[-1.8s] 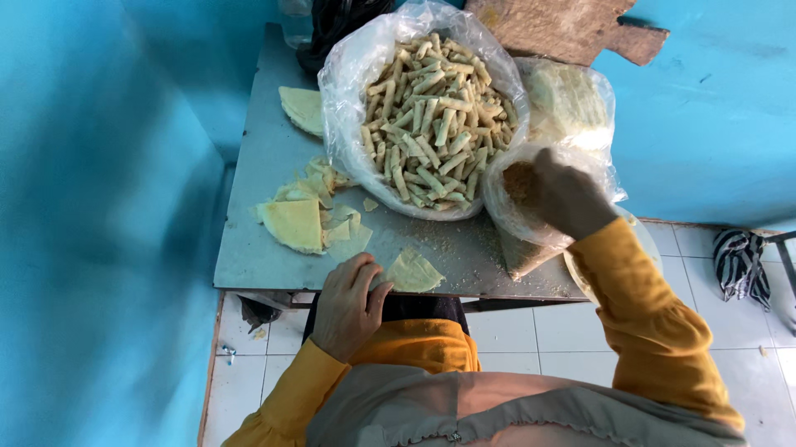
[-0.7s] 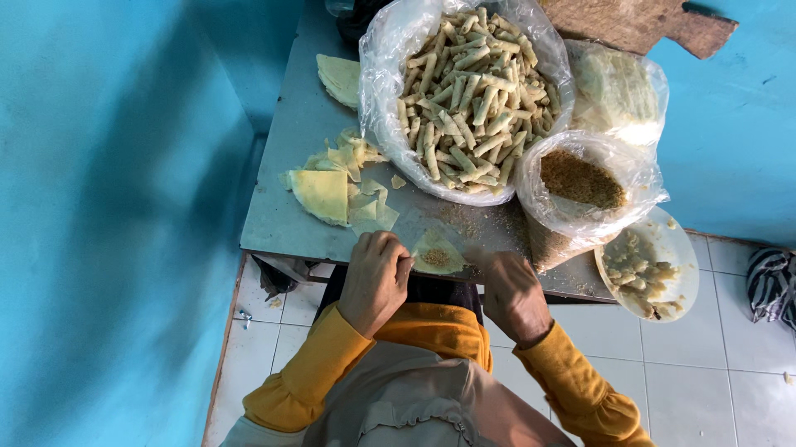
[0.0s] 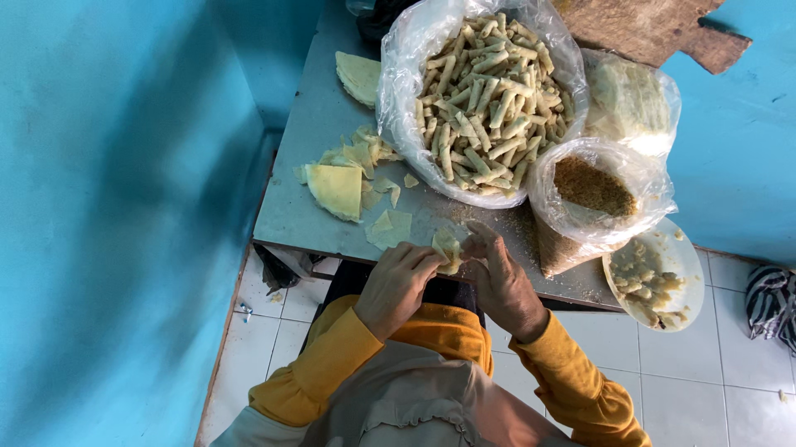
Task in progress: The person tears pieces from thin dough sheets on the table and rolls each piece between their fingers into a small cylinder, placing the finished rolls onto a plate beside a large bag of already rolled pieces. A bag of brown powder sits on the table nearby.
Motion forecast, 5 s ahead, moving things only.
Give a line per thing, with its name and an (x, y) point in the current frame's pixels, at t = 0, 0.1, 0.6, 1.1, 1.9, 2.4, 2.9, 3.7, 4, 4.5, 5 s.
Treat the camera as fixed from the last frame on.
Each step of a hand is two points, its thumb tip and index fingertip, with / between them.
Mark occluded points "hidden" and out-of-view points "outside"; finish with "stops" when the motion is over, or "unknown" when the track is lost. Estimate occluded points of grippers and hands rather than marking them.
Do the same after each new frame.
thin dough wrapper piece: (446, 251) (445, 251) (444, 242) (445, 241) (446, 234) (440, 227) hidden hidden hidden hidden hidden
thin dough wrapper piece: (389, 228) (389, 228) (389, 228) (389, 228) (389, 228) (389, 228) (389, 228) (439, 248) (442, 252) (450, 251) (440, 251)
left hand: (432, 274)/(441, 259) (433, 274)/(441, 259) (425, 268)/(437, 254) (430, 266)/(435, 251) (430, 255)/(435, 238) (445, 251)/(431, 209) (335, 194)/(326, 165) (422, 266)/(431, 258) (427, 269)/(418, 255) (443, 290)/(442, 253) (427, 238)/(432, 243)
right hand: (472, 263)/(473, 226) (470, 263)/(472, 226) (454, 267)/(455, 230) (456, 264)/(457, 223) (458, 241)/(460, 218) (464, 253)/(450, 207) (524, 147)/(522, 123) (462, 262)/(459, 235) (468, 267)/(466, 238) (472, 262)/(470, 246) (484, 267)/(499, 228)

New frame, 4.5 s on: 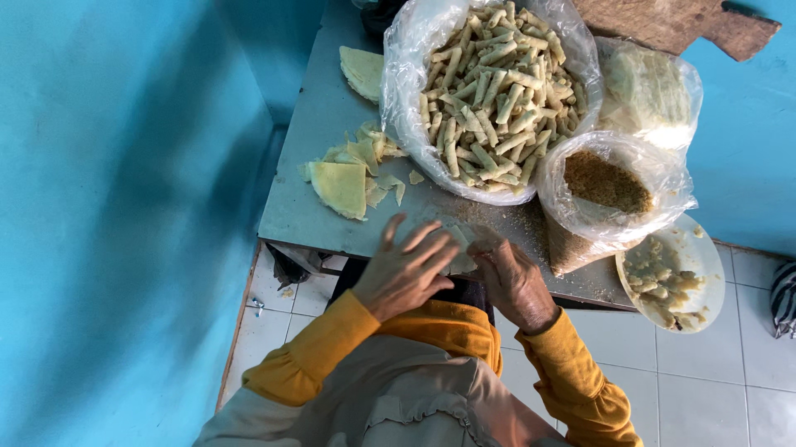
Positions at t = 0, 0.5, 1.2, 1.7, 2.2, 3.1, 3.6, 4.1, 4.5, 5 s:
thin dough wrapper piece: (456, 248) (444, 248) (448, 251) (447, 252) (451, 259) (454, 266) (456, 269) (456, 252) stops
left hand: (452, 286)/(451, 250) (435, 235)/(440, 240) (444, 249)/(447, 238) (445, 250)/(450, 240) (440, 245)/(448, 240) (448, 260)/(446, 250) (439, 255)/(447, 246) (441, 268)/(441, 249) (433, 281)/(431, 263) (426, 281)/(427, 260)
right hand: (481, 258)/(478, 242) (493, 264)/(508, 224) (466, 269)/(481, 227) (461, 266)/(478, 219) (472, 258)/(486, 215) (475, 264)/(483, 220) (480, 259)/(487, 218) (484, 236)/(498, 199) (640, 297)/(625, 270) (646, 278)/(636, 246)

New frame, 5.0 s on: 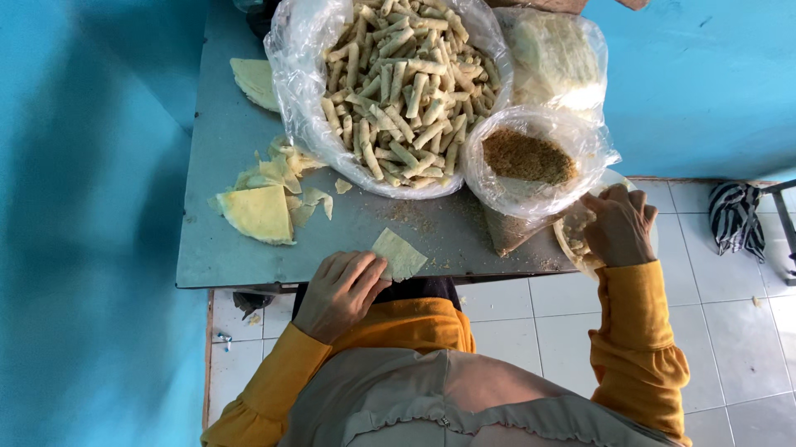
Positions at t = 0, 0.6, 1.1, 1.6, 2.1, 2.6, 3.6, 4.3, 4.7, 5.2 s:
thin dough wrapper piece: (398, 255) (387, 259) (378, 264) (379, 262) (379, 275) stops
torn dough sheet piece: (261, 176) (261, 176) (261, 176) (261, 176) hidden hidden (393, 247) (311, 217) stops
left hand: (385, 282)/(381, 261) (394, 280)/(390, 261) (399, 277)/(396, 259) (403, 277)/(400, 260) (320, 186)/(308, 167) (314, 178)/(296, 163) (394, 239)/(396, 219) (274, 169)/(275, 165) (270, 133)/(262, 136) (285, 118)/(292, 131)
right hand: (594, 229)/(581, 201) (631, 220)/(602, 209) (434, 246)/(404, 218) (440, 258)/(419, 236) (465, 243)/(436, 230) (461, 243)/(434, 230) (423, 229)/(418, 187) (439, 239)/(438, 197) (454, 246)/(449, 207) (440, 242)/(435, 204)

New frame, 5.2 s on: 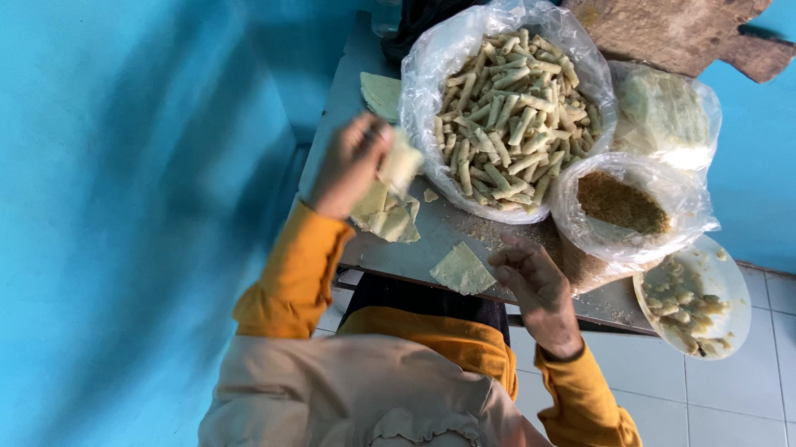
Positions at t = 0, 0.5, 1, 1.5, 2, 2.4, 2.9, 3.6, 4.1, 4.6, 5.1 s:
small dough sheet scrap: (398, 161) (458, 245) (468, 248) (464, 258) (469, 263) (430, 248) hidden hidden hidden hidden hidden
left hand: (388, 129)/(389, 141) (472, 248)/(466, 235) (449, 237)/(454, 234) (449, 250)/(449, 241) (465, 264)/(455, 256) (427, 238)/(429, 231) (432, 252)/(444, 243) (433, 295)/(451, 280) (439, 277)/(428, 264) (434, 274)/(431, 268) (441, 271)/(437, 268)
right hand: (502, 273)/(505, 235) (489, 257)/(506, 212) (495, 254)/(513, 208) (483, 259)/(500, 213) (472, 265)/(491, 214) (501, 258)/(523, 214) (471, 267)/(489, 225) (598, 204)/(607, 182) (608, 195)/(626, 176) (453, 268)/(457, 259) (490, 274)/(495, 244)

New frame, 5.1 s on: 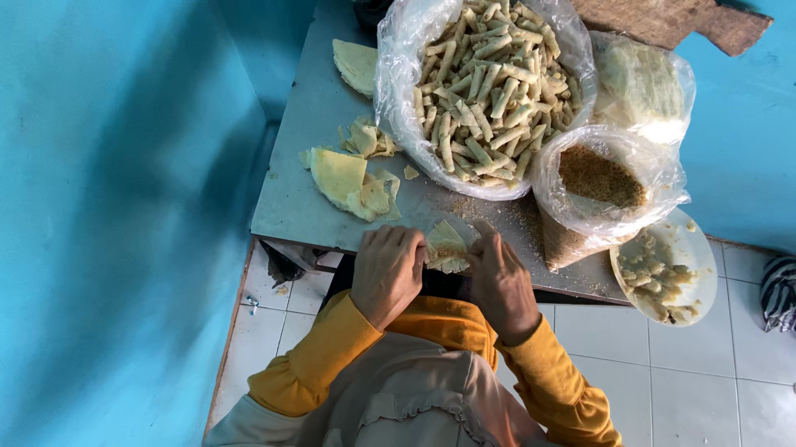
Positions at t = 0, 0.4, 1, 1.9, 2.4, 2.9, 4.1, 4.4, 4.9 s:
torn dough sheet piece: (378, 196) (378, 196) (378, 196) (378, 196) (378, 196) (378, 196) (379, 198) (395, 205) (443, 243)
left hand: (422, 249)/(419, 247) (423, 265)/(434, 251) (433, 263)/(443, 250) (431, 241)/(435, 234) (428, 245)/(432, 236) (435, 273)/(434, 240) (364, 205)/(371, 189) (397, 226)/(391, 223) (435, 263)/(428, 240)
right hand: (471, 251)/(476, 221) (475, 257)/(476, 216) (458, 269)/(461, 227) (458, 241)/(461, 196) (461, 247)/(460, 214) (461, 269)/(457, 235) (404, 207)/(396, 177) (421, 216)/(419, 199) (470, 258)/(469, 235)

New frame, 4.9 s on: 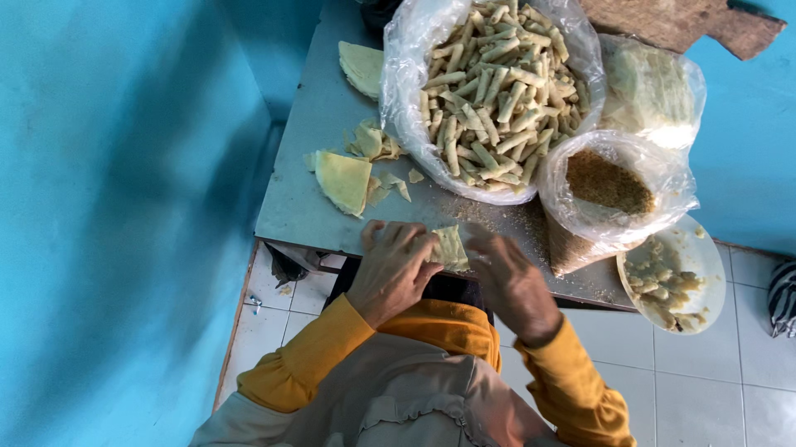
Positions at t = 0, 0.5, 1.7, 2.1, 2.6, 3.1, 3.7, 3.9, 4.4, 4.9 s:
left hand: (439, 266)/(432, 243) (418, 254)/(417, 245) (428, 261)/(435, 260) (418, 265)/(418, 250) (417, 271)/(426, 265) (425, 271)/(433, 268) (414, 274)/(423, 266) (414, 275)/(423, 267) (421, 273)/(430, 268) (427, 279)/(436, 269)
right hand: (474, 262)/(473, 239) (470, 237)/(468, 203) (483, 241)/(475, 229) (462, 277)/(455, 253) (465, 270)/(461, 257) (497, 266)/(496, 242) (652, 272)/(640, 237) (642, 270)/(634, 246) (581, 265)/(560, 251) (476, 261)/(464, 238)

